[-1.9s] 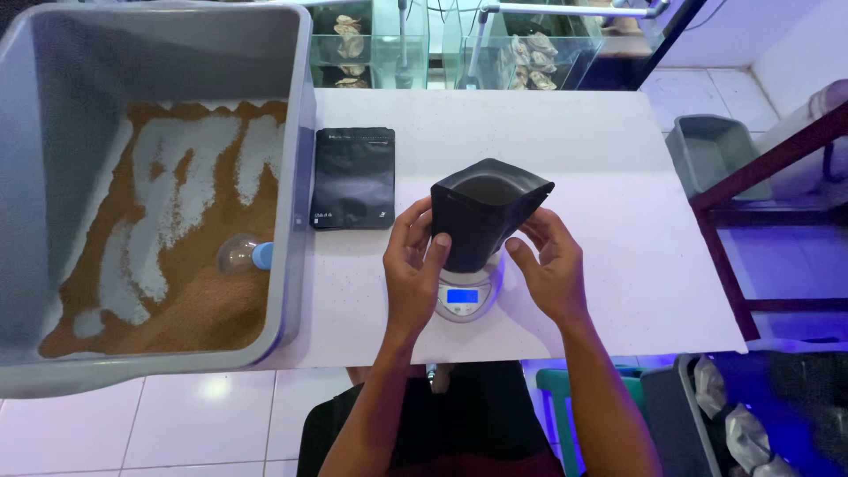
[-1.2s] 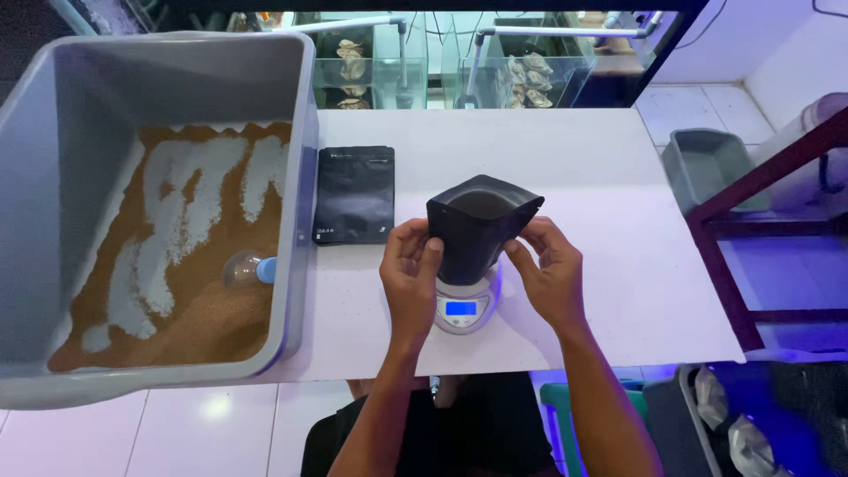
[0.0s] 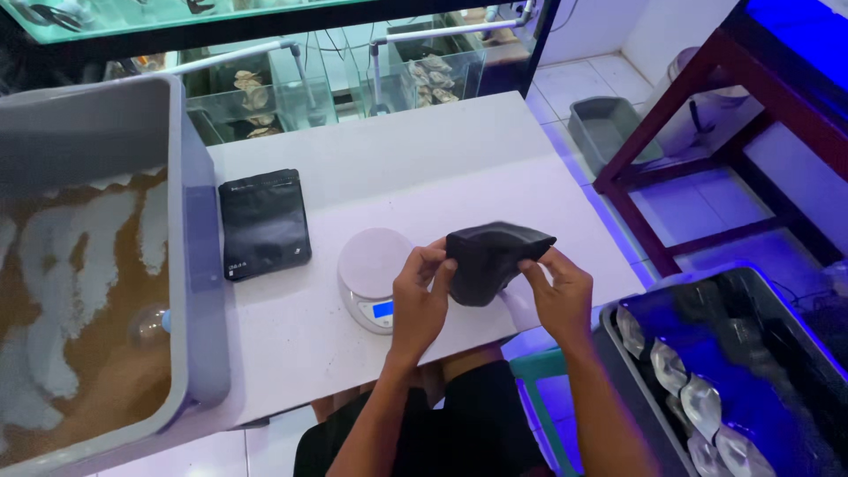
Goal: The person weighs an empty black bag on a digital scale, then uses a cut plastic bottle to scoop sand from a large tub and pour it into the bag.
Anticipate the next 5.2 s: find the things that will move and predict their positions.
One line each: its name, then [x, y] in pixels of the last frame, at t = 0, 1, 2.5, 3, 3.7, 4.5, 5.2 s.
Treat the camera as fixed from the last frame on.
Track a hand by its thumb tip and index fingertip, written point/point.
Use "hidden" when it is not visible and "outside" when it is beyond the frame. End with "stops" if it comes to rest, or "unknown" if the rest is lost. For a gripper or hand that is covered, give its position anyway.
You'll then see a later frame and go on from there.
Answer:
black stand-up pouch: [490, 260] [489, 276] [493, 285] [496, 289] [550, 296] [809, 420] outside
left hand: [451, 263]/[448, 257] [502, 264]/[501, 252] [504, 293]/[497, 258] [498, 280]/[492, 265] [566, 310]/[547, 288] [824, 422]/outside outside
right hand: [524, 262]/[522, 260] [502, 265]/[506, 252] [521, 291]/[531, 259] [526, 275]/[533, 264] [610, 264]/[615, 267] outside outside

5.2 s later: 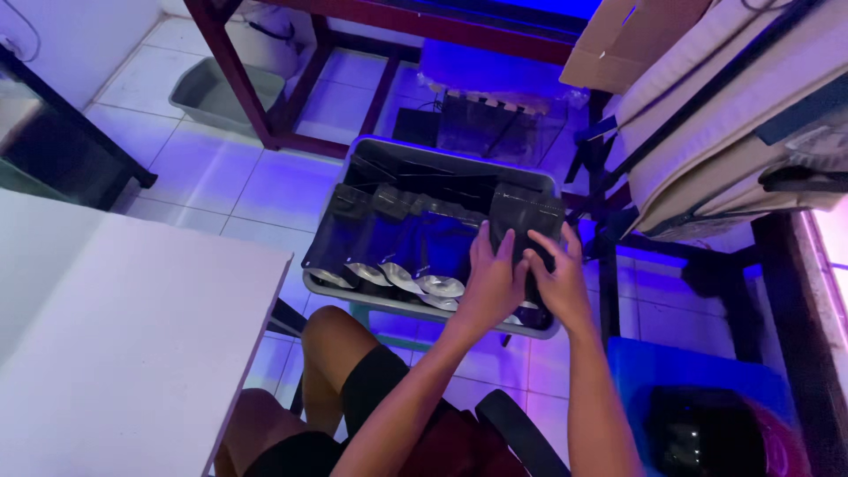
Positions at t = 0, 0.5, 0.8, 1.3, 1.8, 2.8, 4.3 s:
black stand-up pouch: [525, 233] [522, 259] [525, 259] [535, 252] [535, 252] hidden hidden
left hand: [525, 264]/[512, 232] [528, 289]/[519, 270] [519, 296]/[517, 267] [486, 269]/[494, 224] [278, 309]/[253, 276] outside outside
right hand: [528, 253]/[530, 231] [523, 275]/[524, 256] [522, 281]/[530, 257] [489, 252]/[495, 212] [294, 320]/[279, 261] outside outside

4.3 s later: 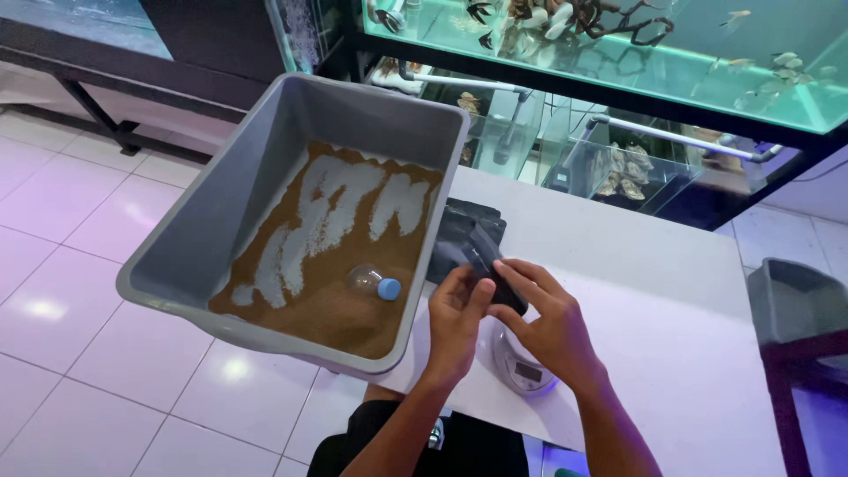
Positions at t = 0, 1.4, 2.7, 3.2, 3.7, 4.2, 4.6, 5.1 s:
black stand-up pouch: [490, 269] [389, 229] [392, 226] [384, 247] [406, 252] [384, 241] [354, 246] [310, 239]
left hand: [490, 279]/[489, 266] [423, 280]/[417, 245] [339, 248]/[298, 215] [310, 236]/[292, 231] [310, 269]/[303, 273] [291, 251]/[292, 249] [334, 310]/[282, 211] [313, 269]/[260, 196]
right hand: [486, 309]/[495, 266] [435, 280]/[445, 279] [433, 309]/[421, 251] [430, 337]/[410, 276] [471, 302]/[442, 249] [417, 269]/[422, 281] [369, 273]/[397, 260] [345, 232]/[338, 209]

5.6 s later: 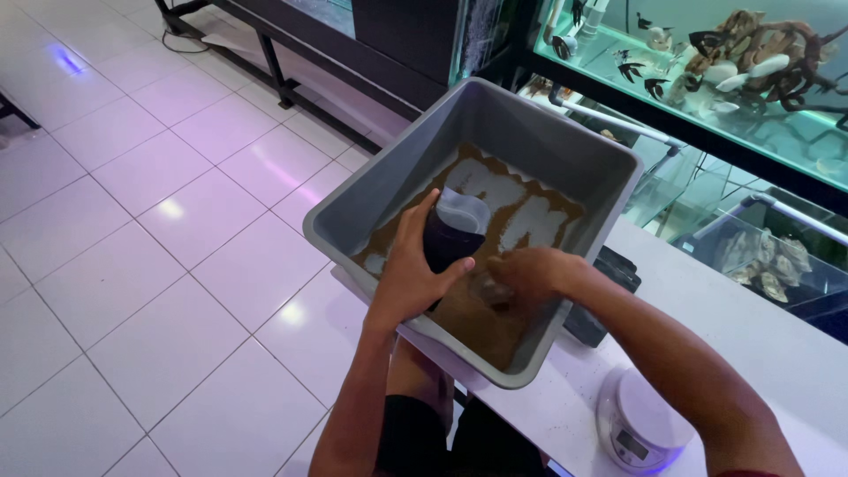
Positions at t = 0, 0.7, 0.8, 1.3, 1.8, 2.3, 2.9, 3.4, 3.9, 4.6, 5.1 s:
black stand-up pouch: [453, 238] [452, 235] [455, 237] [470, 257] [453, 237] [453, 237] [468, 261] [456, 243] [457, 244] [465, 255] [452, 239]
cut clear plastic bottle scoop with blue cap: [494, 289] [493, 310] [504, 295] [535, 211] [509, 231] [497, 295] [522, 220] [506, 262] [510, 271] [517, 207] [479, 302]
left hand: [473, 265]/[435, 189] [468, 267]/[435, 190] [469, 269]/[439, 194] [479, 300]/[470, 215] [465, 268]/[435, 198] [464, 268]/[436, 197] [480, 301]/[471, 217] [466, 274]/[442, 201] [468, 278]/[445, 203] [475, 294]/[463, 217] [464, 269]/[436, 198]
right hand: [500, 304]/[501, 283] [477, 297]/[495, 312] [493, 277]/[506, 296] [558, 169]/[548, 186] [521, 226]/[519, 215] [482, 274]/[497, 297] [551, 188]/[539, 193] [512, 252]/[510, 244] [510, 252]/[519, 273] [550, 207]/[542, 194] [469, 305]/[478, 306]

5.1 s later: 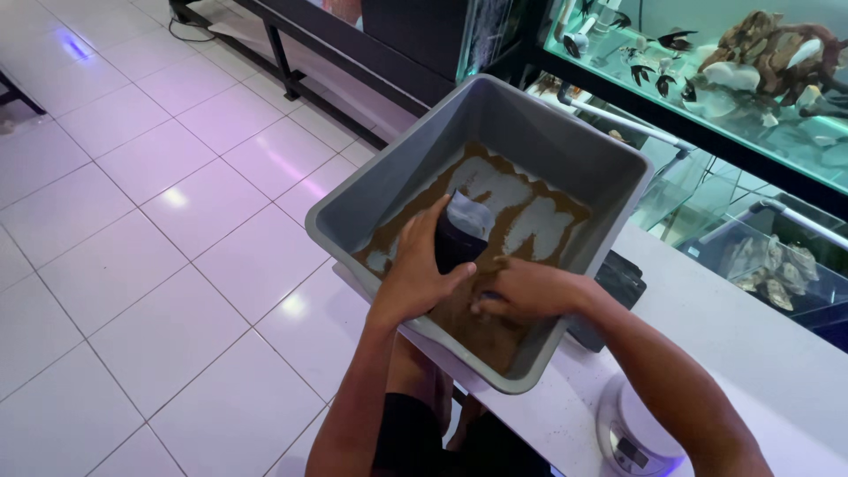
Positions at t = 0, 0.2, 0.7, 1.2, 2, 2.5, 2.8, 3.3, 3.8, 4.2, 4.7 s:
black stand-up pouch: [461, 238] [462, 240] [471, 250] [467, 246] [463, 244] [469, 259] [463, 244] [460, 243] [468, 248] [469, 256] [447, 235]
cut clear plastic bottle scoop with blue cap: [486, 303] [493, 300] [552, 213] [532, 201] [531, 273] [521, 218] [532, 215] [492, 320] [546, 221] [519, 208] [478, 288]
left hand: [472, 269]/[446, 196] [473, 270]/[447, 197] [480, 286]/[463, 208] [478, 279]/[457, 203] [474, 274]/[451, 201] [482, 291]/[467, 213] [474, 273]/[451, 201] [473, 273]/[448, 201] [477, 282]/[457, 207] [479, 290]/[462, 212] [467, 261]/[436, 192]
right hand: [476, 306]/[485, 307] [485, 296]/[505, 300] [586, 174]/[572, 192] [554, 198]/[553, 187] [534, 239]/[534, 263] [552, 194]/[545, 188] [547, 196]/[549, 196] [479, 315]/[490, 319] [581, 178]/[576, 210] [543, 197]/[544, 188] [471, 288]/[493, 292]

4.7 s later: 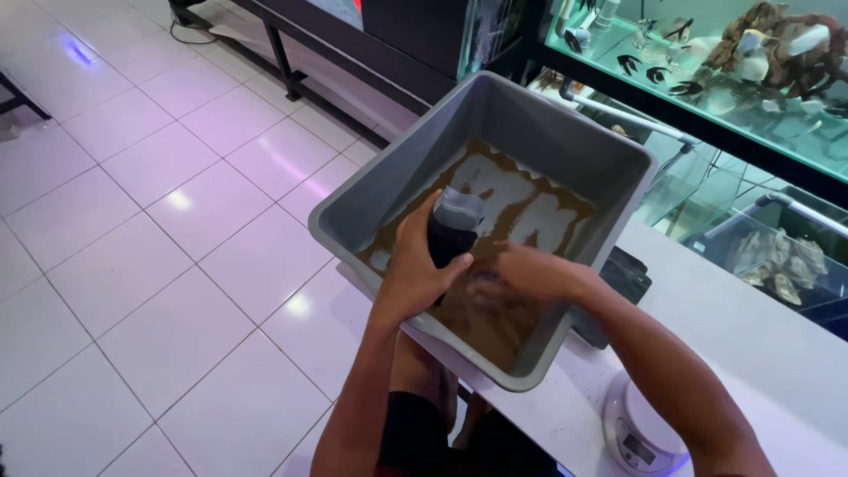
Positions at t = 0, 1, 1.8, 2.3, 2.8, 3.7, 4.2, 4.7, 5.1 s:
black stand-up pouch: [452, 233] [472, 257] [464, 245] [469, 248] [473, 255] [470, 251] [472, 261] [471, 250] [470, 251]
cut clear plastic bottle scoop with blue cap: [484, 286] [518, 213] [488, 312] [556, 223] [539, 189] [536, 258] [516, 221] [514, 284] [520, 287]
left hand: [472, 259]/[439, 191] [486, 288]/[468, 213] [476, 273]/[453, 201] [480, 280]/[460, 207] [482, 288]/[466, 212] [480, 283]/[462, 209] [484, 291]/[472, 215] [481, 281]/[462, 208] [480, 281]/[463, 208]
right hand: [476, 286]/[498, 290] [555, 180]/[543, 185] [475, 310]/[489, 313] [586, 172]/[578, 204] [566, 173]/[561, 168] [536, 224]/[547, 249] [545, 189]/[541, 190] [511, 268]/[516, 265] [505, 264]/[516, 282]

